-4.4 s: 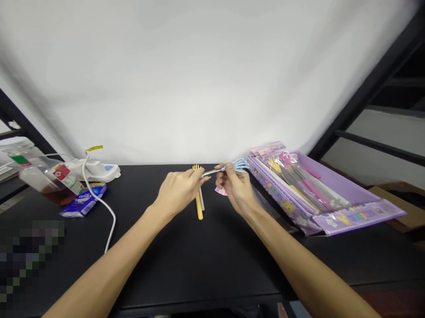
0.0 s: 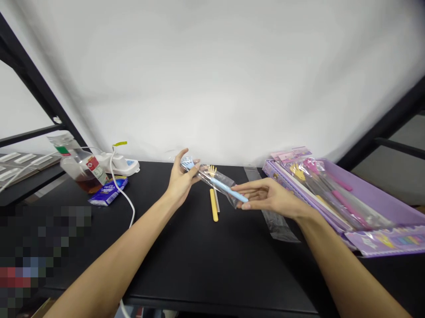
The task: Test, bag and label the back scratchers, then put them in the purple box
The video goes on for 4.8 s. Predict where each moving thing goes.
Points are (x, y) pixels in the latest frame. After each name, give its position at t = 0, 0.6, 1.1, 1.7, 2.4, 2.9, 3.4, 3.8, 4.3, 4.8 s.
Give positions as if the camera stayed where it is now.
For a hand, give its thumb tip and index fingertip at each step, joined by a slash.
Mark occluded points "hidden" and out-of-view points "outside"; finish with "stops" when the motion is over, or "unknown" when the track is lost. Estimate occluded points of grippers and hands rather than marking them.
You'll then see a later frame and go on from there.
blue telescopic back scratcher: (212, 181) (210, 177) (213, 177) (216, 202) (230, 221) (234, 228) (237, 230) (237, 231) (239, 232) (242, 232)
clear plastic sleeve bag: (216, 181) (221, 191) (219, 186) (220, 202) (239, 229) (245, 236) (248, 239) (247, 240) (249, 241) (253, 244)
pink label card: (241, 191) (241, 191) (241, 191) (241, 191) (241, 191) (238, 191) (239, 190) (240, 186) (223, 166) (221, 172)
left hand: (201, 162)/(188, 149) (215, 171)/(209, 159) (219, 174)/(209, 158) (200, 161)/(197, 159) (212, 178)/(202, 171) (212, 176)/(208, 175) (206, 173)/(206, 168) (206, 178)/(210, 177) (213, 181)/(212, 171) (215, 184)/(217, 172)
right hand: (242, 210)/(231, 191) (234, 203)/(233, 190) (228, 197)/(230, 195) (230, 225)/(235, 221) (241, 224)/(248, 222) (236, 196)/(234, 184) (237, 197)/(232, 183) (239, 188)/(232, 177) (226, 167)/(222, 160) (227, 171)/(226, 168)

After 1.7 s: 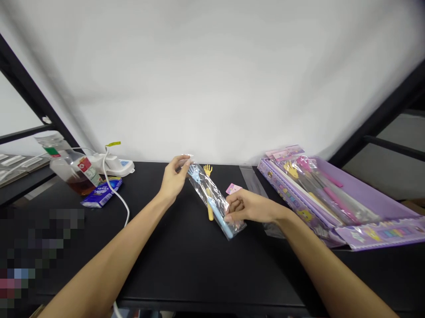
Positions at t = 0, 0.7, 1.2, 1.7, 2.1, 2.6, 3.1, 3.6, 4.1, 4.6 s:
blue telescopic back scratcher: (211, 201) (225, 219) (230, 227) (232, 228) (233, 229) (234, 230) (237, 231) (239, 235) stops
clear plastic sleeve bag: (215, 201) (234, 227) (240, 234) (243, 236) (242, 238) (244, 239) (248, 241) (250, 247) stops
pink label card: (233, 188) (233, 188) (234, 189) (235, 188) (235, 184) (218, 165) (216, 171) (214, 177) stops
left hand: (194, 161)/(192, 158) (207, 178)/(197, 170) (207, 176)/(204, 174) (201, 172)/(201, 167) (201, 177)/(206, 177) (208, 181)/(208, 170) (210, 184)/(212, 171) (214, 185)/(215, 173) (217, 182)/(215, 175) (219, 184)/(213, 173)
right hand: (224, 224)/(230, 219) (236, 223)/(243, 220) (232, 195)/(229, 182) (232, 195)/(228, 182) (234, 187)/(228, 176) (220, 166)/(217, 159) (222, 170)/(221, 168) (220, 173)/(217, 170) (224, 175)/(218, 176) (225, 181)/(216, 179)

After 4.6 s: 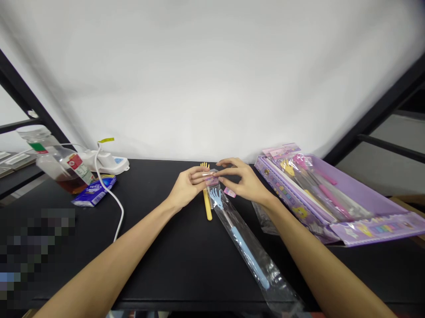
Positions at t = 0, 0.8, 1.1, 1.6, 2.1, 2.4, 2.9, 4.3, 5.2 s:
right hand: (222, 178)/(213, 177) (221, 177)/(215, 176) (219, 180)/(217, 181) (216, 181)/(216, 182) (216, 178)/(215, 179) (214, 182)/(211, 180) (216, 177)/(214, 179) (221, 174)/(210, 170) (219, 179)/(205, 176)

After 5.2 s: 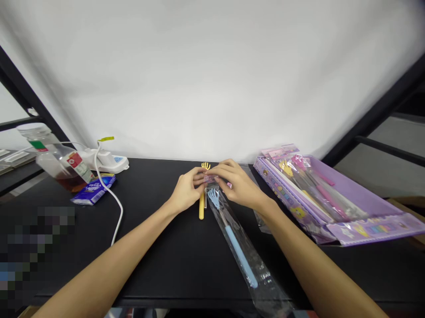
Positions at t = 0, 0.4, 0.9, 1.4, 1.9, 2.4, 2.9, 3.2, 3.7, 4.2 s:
blue telescopic back scratcher: (230, 232) (232, 232) (233, 232) (232, 231) (230, 228) (229, 227) (219, 198) (218, 192) (255, 174) (313, 185)
clear plastic sleeve bag: (240, 243) (242, 243) (243, 243) (242, 243) (240, 238) (238, 238) (227, 204) (226, 197) (259, 179) (315, 187)
pink label card: (210, 178) (210, 179) (210, 177) (211, 179) (210, 178) (210, 174) (188, 160) (191, 153) (234, 131) (287, 148)
left hand: (210, 185)/(210, 173) (201, 188)/(207, 169) (198, 184)/(206, 168) (199, 185)/(206, 167) (203, 175)/(202, 159) (215, 184)/(208, 166) (200, 169)/(187, 154) (202, 172)/(185, 156) (241, 188)/(242, 191) (284, 203)/(283, 192)
right hand: (218, 178)/(205, 176) (219, 181)/(206, 176) (223, 178)/(211, 171) (221, 176)/(216, 172) (216, 175)/(218, 172) (216, 174)/(218, 173) (210, 192)/(214, 191) (210, 184)/(213, 186) (246, 166)/(244, 165) (301, 176)/(305, 165)

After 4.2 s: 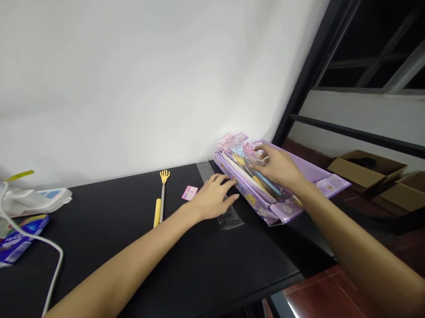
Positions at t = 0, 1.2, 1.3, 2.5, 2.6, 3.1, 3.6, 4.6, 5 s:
blue telescopic back scratcher: (257, 171) (238, 182) stops
clear plastic sleeve bag: (259, 173) (242, 182) stops
pink label card: (227, 141) (199, 152) stops
yellow back scratcher claw with metal rod: (163, 194) (165, 201) (165, 196) (181, 181) (179, 182) (176, 178) (163, 160) (147, 172) (151, 175)
yellow back scratcher handle: (157, 213) (135, 230) (131, 223) (145, 199) (145, 201) (144, 200) (155, 197) (153, 202) (156, 199)
left hand: (237, 196)/(237, 183) (145, 217)/(147, 208) (144, 215)/(147, 208) (154, 200)/(158, 199) (154, 201)/(158, 201) (157, 200)/(158, 198) (163, 204)/(166, 200) (160, 201)/(167, 204) (161, 201)/(167, 204)
right hand: (250, 164)/(253, 152) (166, 206)/(166, 206) (174, 206)/(169, 199) (185, 159)/(187, 179) (183, 162)/(184, 182) (178, 160)/(182, 172) (153, 106)/(186, 134) (126, 145)/(165, 156) (132, 150)/(167, 160)

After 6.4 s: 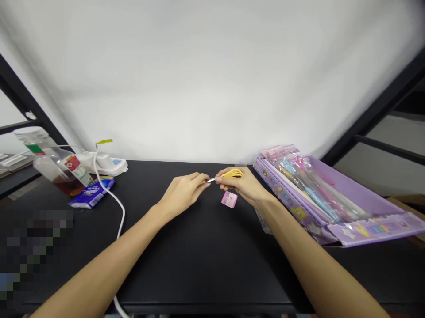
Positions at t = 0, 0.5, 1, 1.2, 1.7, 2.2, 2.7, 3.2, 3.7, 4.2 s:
yellow back scratcher claw with metal rod: (222, 178) (231, 165) (227, 167) (229, 164) (228, 166) (235, 165) (238, 167) (261, 169) (263, 163) (235, 167)
yellow back scratcher handle: hidden hidden (156, 192) (146, 179) (144, 187) (141, 179) (147, 186) (152, 170) (209, 172) (212, 176)
left hand: (209, 184)/(209, 182) (196, 179)/(197, 177) (201, 177)/(199, 177) (187, 173)/(188, 173) (197, 175)/(196, 176) (191, 174)/(193, 168) (204, 175)/(202, 176) (189, 173)/(191, 170) (204, 174)/(201, 176) (212, 179)/(210, 182)
right hand: (215, 182)/(216, 178) (240, 157)/(244, 161) (236, 154)/(234, 163) (262, 145)/(255, 158) (269, 144)/(262, 158) (304, 141)/(287, 156) (326, 142)/(306, 155) (381, 162)/(355, 164) (312, 145)/(308, 159) (234, 158)/(238, 170)

